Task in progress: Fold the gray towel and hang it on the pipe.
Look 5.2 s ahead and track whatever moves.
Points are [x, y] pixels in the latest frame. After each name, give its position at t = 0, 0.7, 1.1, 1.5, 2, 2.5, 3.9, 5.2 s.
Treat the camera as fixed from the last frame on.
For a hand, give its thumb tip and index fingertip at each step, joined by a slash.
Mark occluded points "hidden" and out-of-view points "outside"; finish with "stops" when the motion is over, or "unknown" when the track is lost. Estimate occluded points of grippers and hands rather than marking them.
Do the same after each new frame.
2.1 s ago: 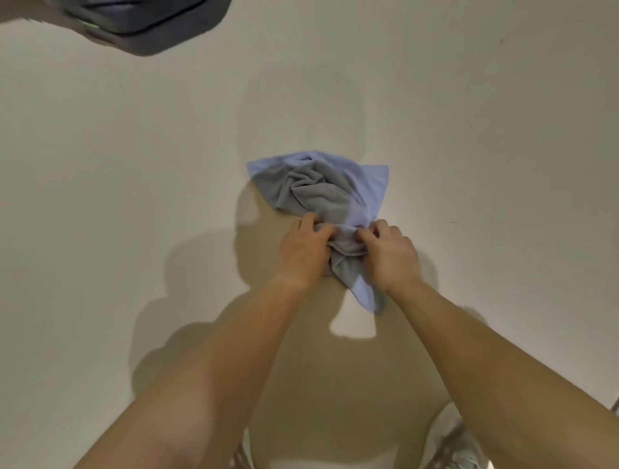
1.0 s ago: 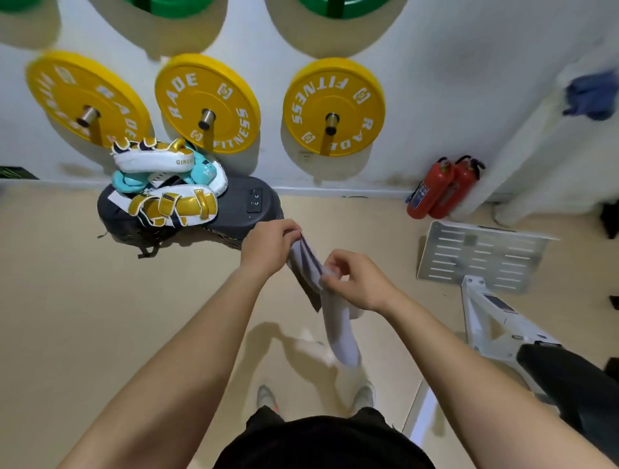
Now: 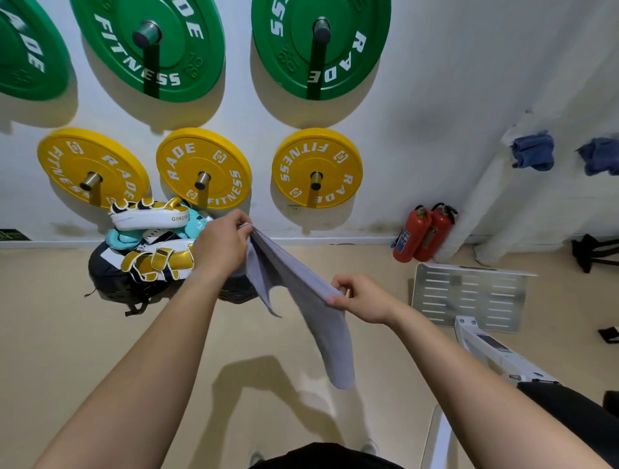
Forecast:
gray towel: [308, 298] [335, 312] [308, 300] [303, 279] [318, 317] [313, 307] [303, 321] [292, 295]
left hand: [248, 222]/[249, 224] [310, 279]/[319, 269] [293, 260]/[297, 261] [270, 251]/[274, 253] [287, 274]/[285, 265] [314, 278]/[314, 276] [299, 272]/[310, 276] [231, 240]/[239, 240]
right hand: [327, 300]/[337, 301] [318, 269]/[317, 278] [335, 286]/[334, 284] [350, 283]/[354, 289] [336, 281]/[331, 285] [323, 282]/[319, 284] [310, 293]/[322, 299] [356, 304]/[354, 310]

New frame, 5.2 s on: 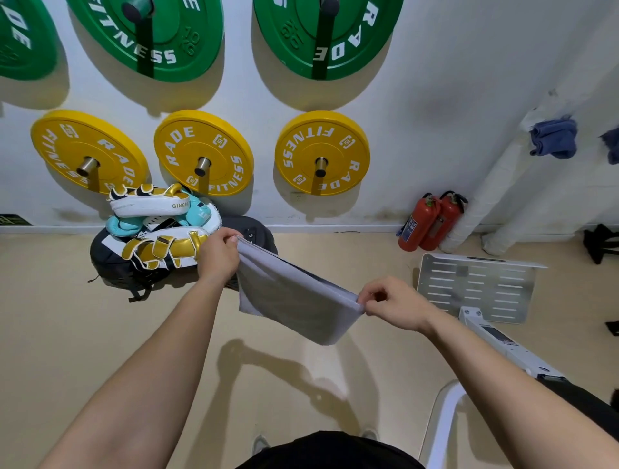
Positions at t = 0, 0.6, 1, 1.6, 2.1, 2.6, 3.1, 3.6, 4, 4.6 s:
gray towel: [295, 295] [314, 267] [322, 315] [321, 316] [321, 317] [311, 305] [303, 316] [336, 255] [323, 281] [334, 301]
left hand: [231, 235]/[239, 235] [240, 239]/[244, 239] [299, 282]/[304, 284] [315, 301]/[317, 297] [295, 310]/[298, 291] [290, 293]/[287, 291] [307, 276]/[300, 251] [298, 306]/[292, 302] [250, 264]/[248, 278] [330, 275]/[329, 282]
right hand: [364, 307]/[361, 314] [385, 231]/[386, 233] [333, 281]/[334, 286] [319, 302]/[314, 297] [335, 294]/[327, 292] [353, 291]/[349, 292] [311, 280]/[315, 273] [360, 177]/[363, 182] [394, 250]/[397, 261] [337, 280]/[342, 288]

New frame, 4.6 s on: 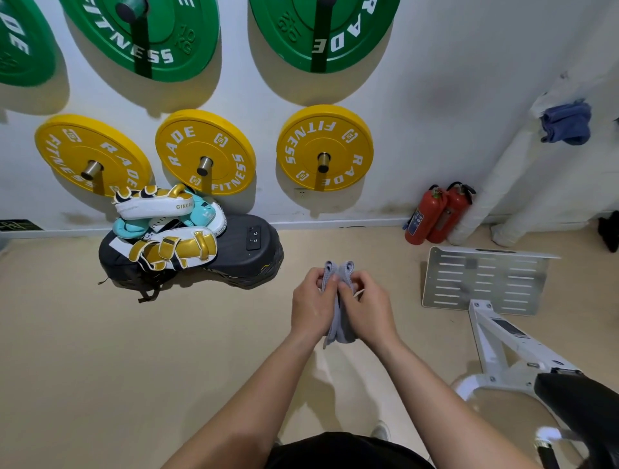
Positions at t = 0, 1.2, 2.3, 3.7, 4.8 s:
gray towel: [339, 302] [369, 295] [571, 138] outside outside
left hand: [334, 275]/[332, 282] [351, 256]/[352, 266] [554, 107]/[538, 120] outside outside
right hand: [340, 280]/[346, 288] [383, 295]/[396, 291] [613, 107]/[603, 127] outside outside

